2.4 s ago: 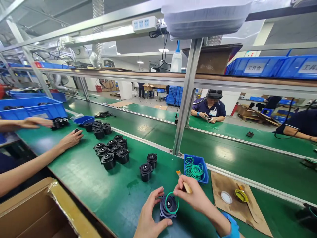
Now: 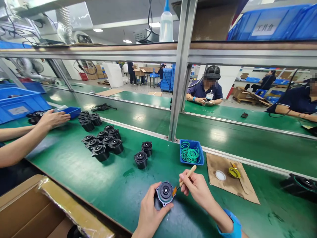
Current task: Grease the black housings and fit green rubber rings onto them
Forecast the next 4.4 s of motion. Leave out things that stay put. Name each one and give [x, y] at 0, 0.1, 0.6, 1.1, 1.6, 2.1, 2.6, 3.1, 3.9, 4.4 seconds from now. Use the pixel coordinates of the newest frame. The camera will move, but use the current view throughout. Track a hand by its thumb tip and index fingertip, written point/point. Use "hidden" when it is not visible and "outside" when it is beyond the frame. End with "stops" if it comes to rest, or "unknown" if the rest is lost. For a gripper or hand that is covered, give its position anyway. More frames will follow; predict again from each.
wooden-handled brush: [184, 180] [185, 180] [185, 180] [185, 181] [185, 186] [184, 188] [183, 188] [180, 202] [181, 198] [198, 181]
black housing: [165, 193] [165, 193] [165, 193] [166, 199] [164, 196] [165, 197] [165, 197] [165, 197] [166, 199] [166, 205]
green rubber ring: [165, 192] [166, 192] [165, 192] [167, 199] [164, 196] [168, 200] [169, 199] [168, 197] [168, 199] [169, 203]
left hand: [171, 202]/[162, 186] [171, 202]/[162, 186] [169, 201]/[162, 186] [172, 208]/[164, 187] [167, 202]/[160, 186] [161, 202]/[164, 192] [160, 201]/[164, 191] [164, 201]/[163, 190] [167, 200]/[165, 189] [173, 211]/[165, 193]
right hand: [179, 173]/[180, 184] [180, 174]/[181, 185] [182, 173]/[181, 187] [181, 175]/[181, 192] [181, 180]/[182, 196] [177, 185]/[177, 200] [179, 184]/[179, 199] [175, 205]/[172, 212] [176, 199]/[172, 200] [200, 176]/[190, 187]

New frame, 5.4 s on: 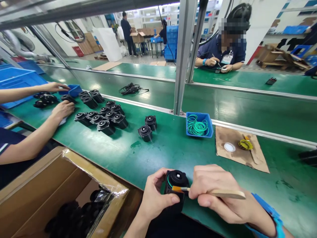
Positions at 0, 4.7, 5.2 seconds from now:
wooden-handled brush: [208, 192] outside [297, 151]
black housing: [176, 188] outside hidden
left hand: [181, 203]/[177, 177] [186, 164]/[201, 154] unknown
right hand: [203, 199]/[196, 205] outside unknown

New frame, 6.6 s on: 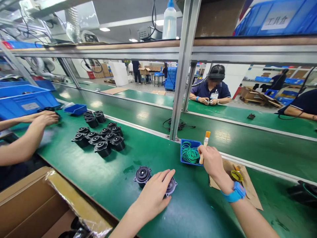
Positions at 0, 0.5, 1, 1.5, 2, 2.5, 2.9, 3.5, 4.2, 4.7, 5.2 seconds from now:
wooden-handled brush: [205, 147] [190, 181] [189, 195] [186, 182] [193, 195] [193, 202] [196, 212] [197, 220] [213, 187] [219, 166] [249, 165]
black housing: [169, 186] [172, 204] [172, 202] [173, 201] [174, 203] [173, 204] [174, 203] [173, 204] [173, 203] [171, 202] [170, 200]
green rubber ring: [197, 154] [172, 203] [172, 202] [173, 200] [174, 202] [173, 204] [174, 202] [173, 204] [173, 201] [172, 201] [171, 199]
left hand: [164, 195]/[175, 171] [176, 221]/[168, 187] [174, 220]/[170, 187] [168, 195]/[173, 189] [167, 192]/[175, 189] [174, 228]/[172, 192] [170, 213]/[170, 204] [165, 213]/[174, 209] [177, 213]/[167, 190] [177, 210]/[167, 194] [179, 207]/[166, 192]
right hand: [201, 152]/[200, 155] [179, 189]/[185, 192] [178, 212]/[181, 203] [176, 190]/[180, 190] [179, 212]/[183, 201] [179, 218]/[182, 207] [183, 214]/[179, 207] [184, 218]/[180, 218] [218, 185]/[199, 180] [214, 163]/[210, 172] [243, 162]/[245, 169]

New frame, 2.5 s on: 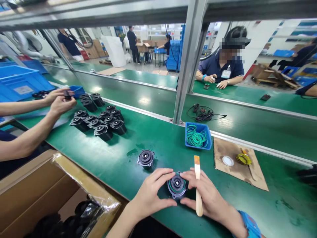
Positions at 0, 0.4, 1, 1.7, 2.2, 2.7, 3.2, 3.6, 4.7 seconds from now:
wooden-handled brush: [198, 184] [202, 194] [202, 201] [224, 173] [230, 150] [261, 148] [255, 149] [261, 152] [262, 152]
black housing: [177, 186] [178, 185] [177, 184] [176, 182] [175, 182] [173, 181] stops
left hand: [178, 206]/[176, 175] [174, 193]/[174, 185] [169, 193]/[179, 190] [181, 192]/[171, 172] [181, 189]/[171, 175] stops
right hand: [184, 198]/[187, 189] [187, 195]/[184, 189] [189, 198]/[184, 198] [231, 172]/[207, 164] [225, 147]/[217, 156] [255, 145]/[256, 152] [248, 145]/[250, 152] [256, 147]/[257, 152] [255, 151]/[258, 154]

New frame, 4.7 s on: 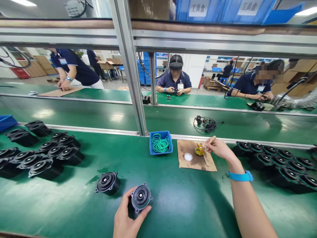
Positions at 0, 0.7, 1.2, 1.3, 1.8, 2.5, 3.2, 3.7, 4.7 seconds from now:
wooden-handled brush: [207, 143] [207, 143] [208, 141] [209, 142] [213, 142] [160, 180] [159, 174] [162, 179] [155, 219]
black housing: [141, 198] [141, 199] [141, 198] [141, 198] [141, 199] [144, 199] [144, 202] [141, 208] [141, 207]
green rubber ring: [141, 197] [141, 197] [141, 197] [141, 197] [142, 198] [144, 198] [144, 200] [143, 207] [146, 206]
left hand: [148, 202]/[137, 191] [148, 202]/[137, 191] [147, 202]/[137, 191] [147, 202]/[137, 191] [147, 203]/[137, 191] [149, 208]/[139, 192] [150, 209]/[140, 192] [146, 208]/[135, 200] [132, 217]/[139, 202]
right hand: [204, 144]/[206, 146] [203, 144]/[205, 146] [204, 139]/[206, 143] [205, 138]/[208, 145] [208, 137]/[212, 144] [156, 171]/[161, 178] [154, 170]/[159, 176] [155, 177]/[163, 193] [146, 225]/[149, 230]

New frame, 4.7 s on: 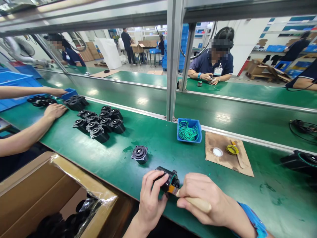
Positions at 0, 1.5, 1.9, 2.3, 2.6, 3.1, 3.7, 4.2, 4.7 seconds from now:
wooden-handled brush: [187, 198] [212, 186] [202, 166] [192, 171] [186, 176] [187, 179] [189, 172] [190, 171] [192, 169]
black housing: [167, 181] [168, 184] [166, 186] [170, 194] [172, 195] [171, 205] [171, 201] [173, 198] [168, 188]
green rubber ring: [172, 182] [169, 183] [166, 185] [170, 192] [172, 194] [170, 203] [170, 199] [174, 196] [173, 186]
left hand: [159, 186]/[167, 177] [174, 197]/[165, 174] [174, 208]/[165, 176] [179, 211]/[167, 179] [177, 221]/[171, 180] outside/[173, 187] [170, 230]/[173, 183] [183, 222]/[171, 185] [177, 195]/[164, 180]
right hand: [181, 200]/[179, 204] [208, 190]/[195, 191] [194, 181]/[192, 174] [184, 222]/[188, 182] [183, 227]/[183, 192] [185, 234]/[186, 193] [184, 224]/[186, 185] [181, 210]/[188, 181] [182, 207]/[191, 178]

